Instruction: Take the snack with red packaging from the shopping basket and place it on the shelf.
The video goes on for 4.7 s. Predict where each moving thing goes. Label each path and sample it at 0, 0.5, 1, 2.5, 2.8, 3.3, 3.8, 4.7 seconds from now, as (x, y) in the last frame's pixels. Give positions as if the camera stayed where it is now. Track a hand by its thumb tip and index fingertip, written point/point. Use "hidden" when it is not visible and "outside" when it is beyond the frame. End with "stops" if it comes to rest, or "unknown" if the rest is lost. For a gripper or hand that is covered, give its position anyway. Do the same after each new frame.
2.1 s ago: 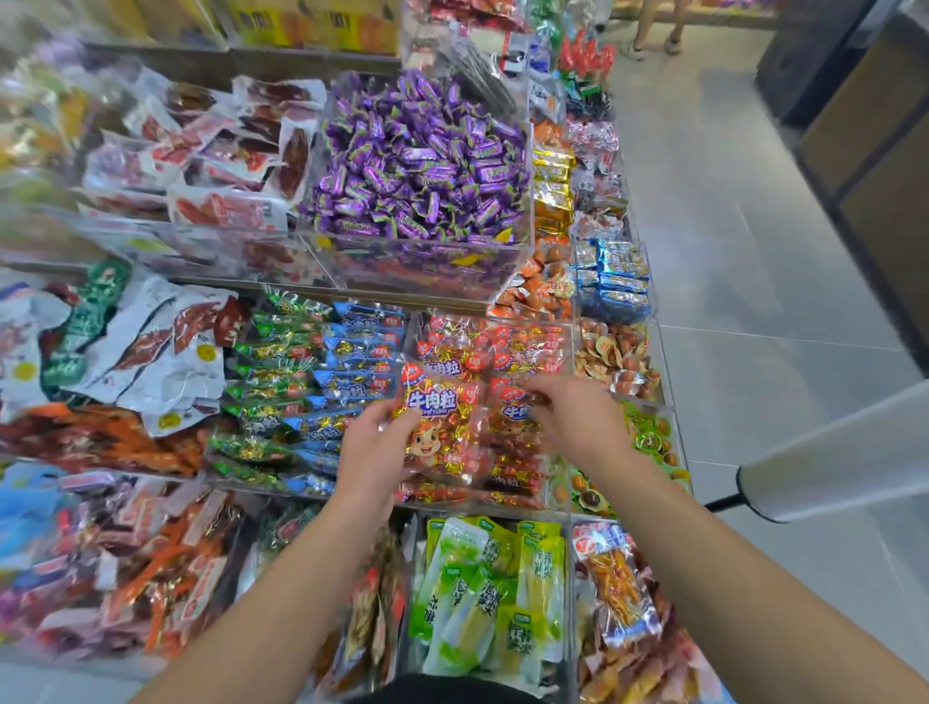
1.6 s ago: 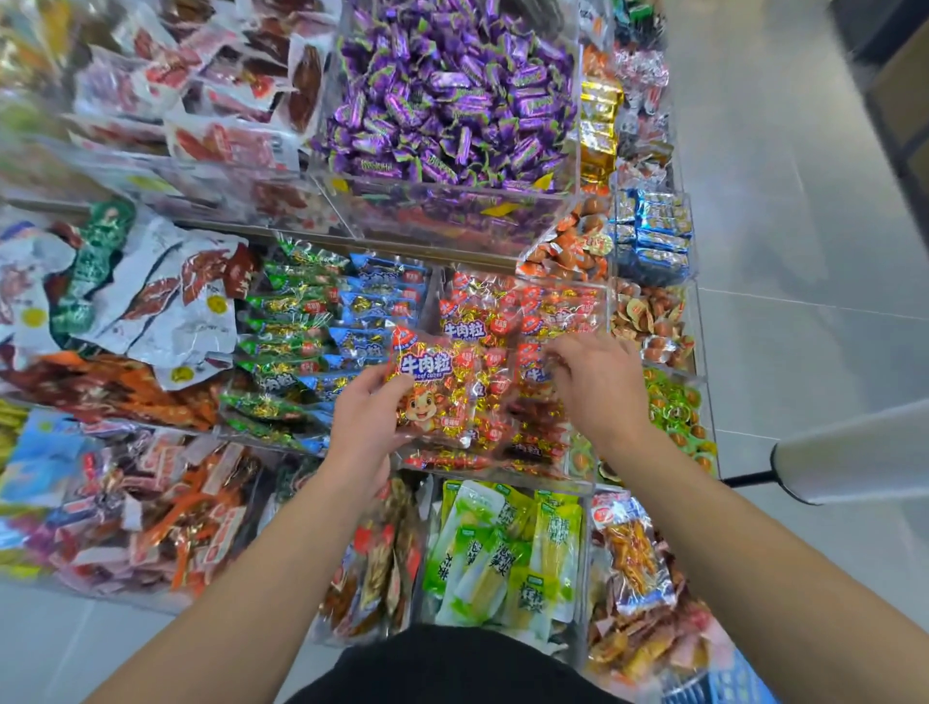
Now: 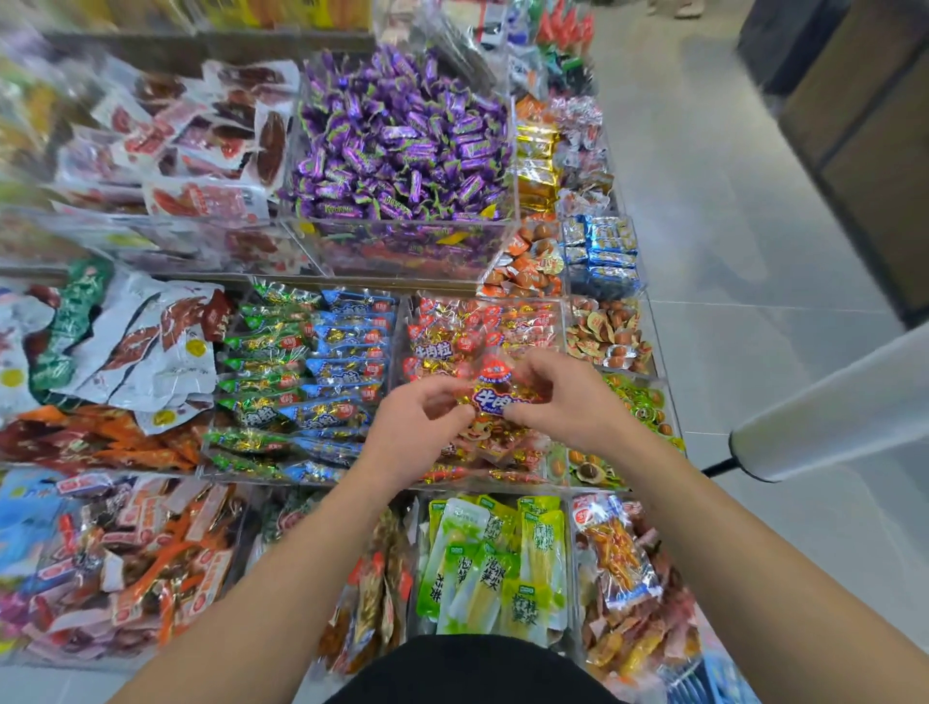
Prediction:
red beef snack packet: (493, 405) (515, 404) (507, 409) (508, 435) (508, 435) hidden hidden hidden
left hand: (471, 406)/(476, 386) (413, 435)/(385, 399) (409, 442)/(390, 410) (406, 444)/(386, 411) (451, 505)/(450, 464) outside outside outside
right hand: (504, 409)/(529, 395) (544, 402)/(536, 381) (529, 410)/(516, 394) (520, 435)/(543, 392) (517, 518)/(553, 477) outside outside outside

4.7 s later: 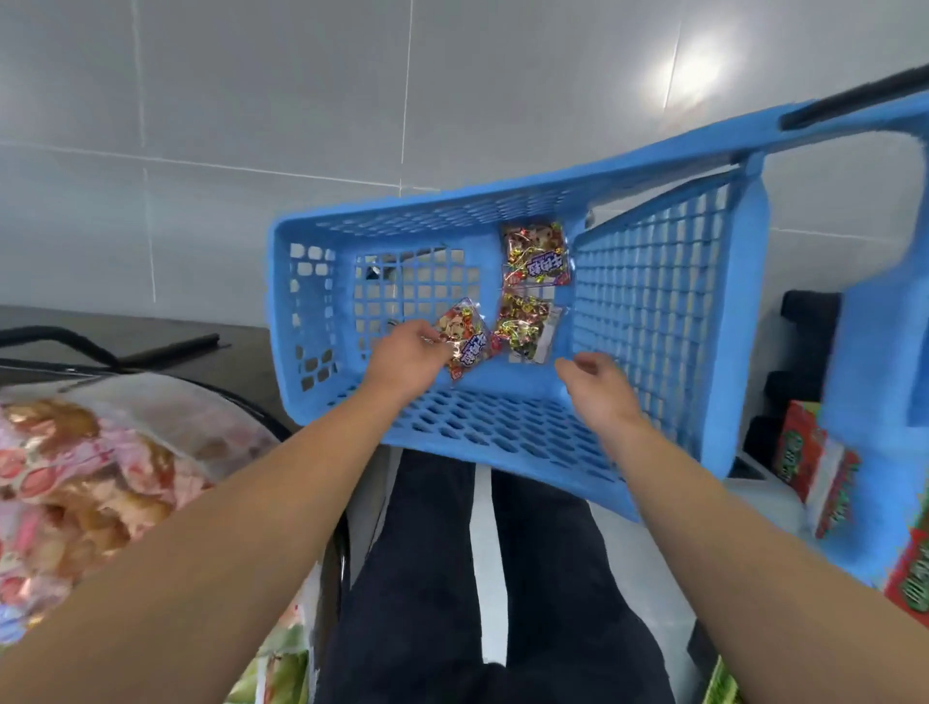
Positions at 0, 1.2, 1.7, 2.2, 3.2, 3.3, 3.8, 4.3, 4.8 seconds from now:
red beef snack packet: (464, 338) (419, 317) (427, 305) (401, 296) outside outside outside outside outside
red beef snack packet: (525, 325) (523, 307) (443, 287) (427, 290) (345, 662) outside outside outside outside
red beef snack packet: (536, 254) (536, 254) (536, 254) (521, 259) (510, 640) outside outside outside outside
left hand: (449, 344)/(439, 336) (419, 305)/(397, 310) (440, 295)/(441, 290) (421, 295)/(407, 286) (347, 702)/(321, 690) outside outside outside outside
right hand: (558, 356)/(574, 352) (528, 322)/(535, 310) (465, 351)/(450, 305) (515, 265)/(564, 240) (565, 596)/(549, 565) (529, 694)/outside outside outside outside

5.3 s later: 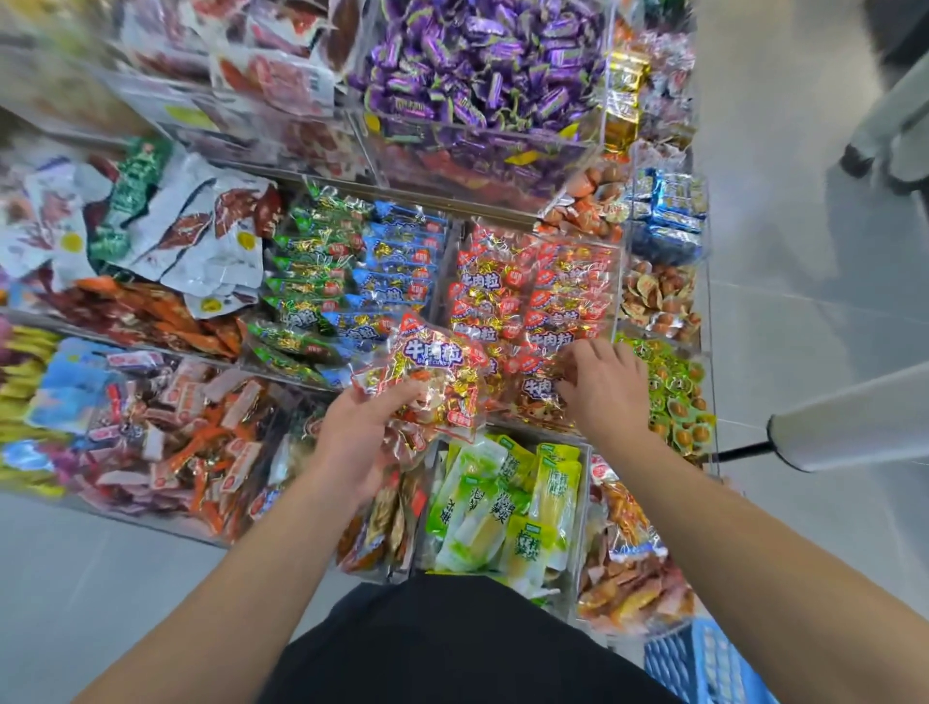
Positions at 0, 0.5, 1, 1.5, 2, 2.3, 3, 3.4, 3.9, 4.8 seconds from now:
red beef snack packet: (406, 395) (436, 405) (429, 399) (418, 400) (424, 402) (427, 403) (449, 396) (508, 350) (476, 352) (474, 372)
red beef snack packet: (437, 375) (483, 389) (568, 359) (540, 389) (534, 393) (534, 397) (543, 393) stops
left hand: (425, 382)/(399, 379) (470, 417)/(456, 388) (432, 384)/(410, 378) (413, 395)/(409, 386) (421, 395)/(414, 391) (424, 397)/(419, 391) (439, 398)/(434, 383) (457, 382)/(452, 366) (437, 404)/(438, 386) (470, 403)/(476, 354)
right hand: (555, 383)/(570, 356) (507, 356)/(513, 334) (592, 354)/(598, 333) (548, 386)/(545, 375) (541, 402)/(535, 381) (541, 405)/(535, 384) (547, 401)/(551, 373) (544, 345)/(543, 346) (494, 343)/(495, 336) (563, 437)/(556, 412)

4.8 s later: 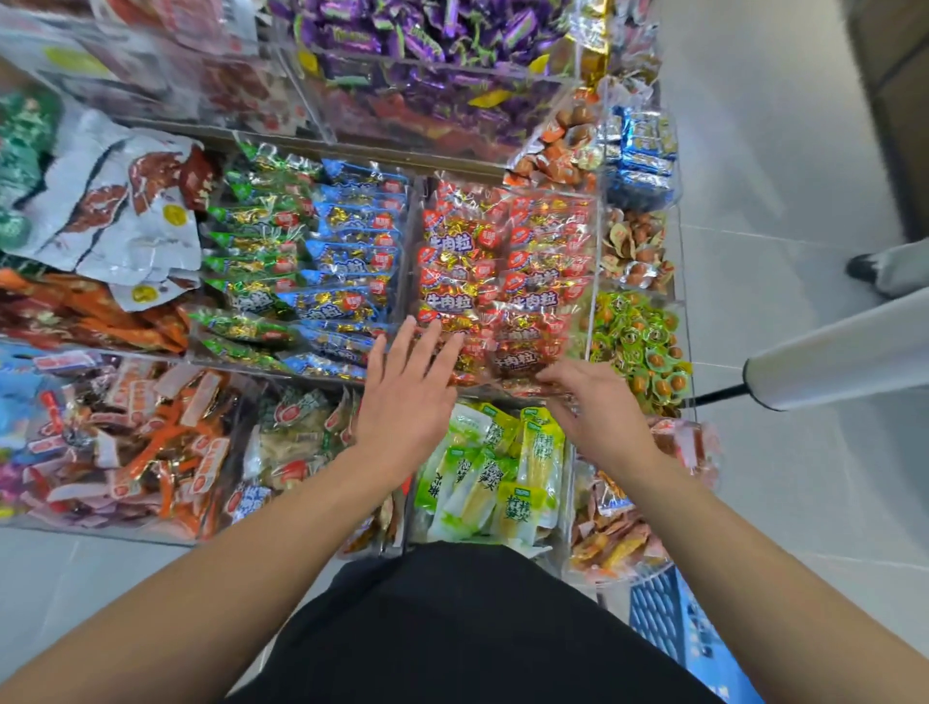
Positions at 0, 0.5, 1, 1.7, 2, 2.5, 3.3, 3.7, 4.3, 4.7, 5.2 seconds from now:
left hand: (451, 378)/(453, 326) (474, 385)/(466, 336) (507, 368)/(507, 363) (505, 347)/(530, 300) (524, 346)/(529, 302) (503, 365)/(515, 341) (528, 364)/(507, 315) (524, 378)/(508, 319) (518, 372)/(493, 325) (527, 325)/(514, 270) (501, 294)/(502, 274)
right hand: (551, 404)/(541, 380) (531, 381)/(535, 358) (556, 341)/(551, 339) (584, 336)/(577, 345) (571, 369)/(569, 358) (574, 325)/(573, 312) (573, 316)/(569, 305) (558, 399)/(556, 379) (571, 355)/(566, 353) (582, 281)/(576, 285) (572, 258)/(572, 262)

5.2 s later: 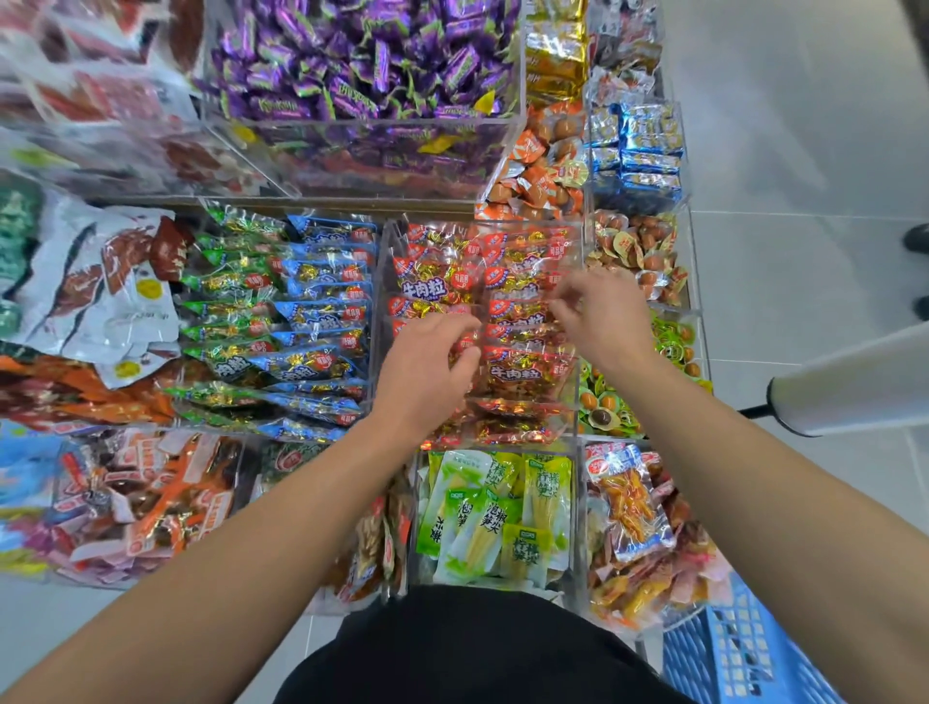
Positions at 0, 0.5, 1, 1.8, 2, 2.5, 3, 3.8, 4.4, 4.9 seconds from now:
left hand: (472, 344)/(475, 321) (412, 307)/(400, 296) (415, 393)/(413, 385) (405, 376)/(408, 376) (407, 371)/(401, 381) (388, 398)/(381, 390) (398, 414)/(398, 405) (382, 436)/(383, 400) (265, 426)/(264, 410) (262, 403)/(273, 390)
right hand: (552, 294)/(553, 296) (505, 307)/(504, 290) (458, 393)/(460, 388) (441, 438)/(443, 425) (433, 427)/(437, 423) (458, 392)/(459, 376) (446, 400)/(437, 371) (446, 403)/(447, 377) (332, 407)/(335, 391) (322, 368)/(328, 369)

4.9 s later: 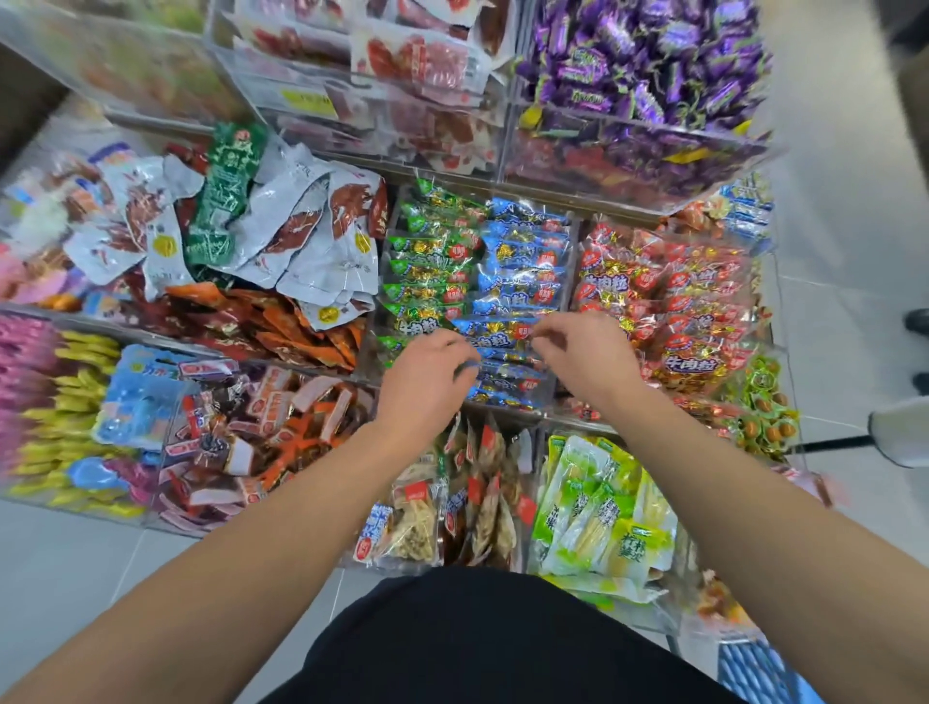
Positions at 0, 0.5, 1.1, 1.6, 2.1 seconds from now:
left hand: (472, 363)/(474, 354) (471, 365)/(467, 364) (490, 344)/(480, 339) (468, 335)/(467, 348) (480, 381)/(480, 355)
right hand: (535, 338)/(531, 341) (524, 329)/(537, 336) (557, 325)/(558, 329) (548, 325)/(543, 328) (521, 325)/(518, 323)

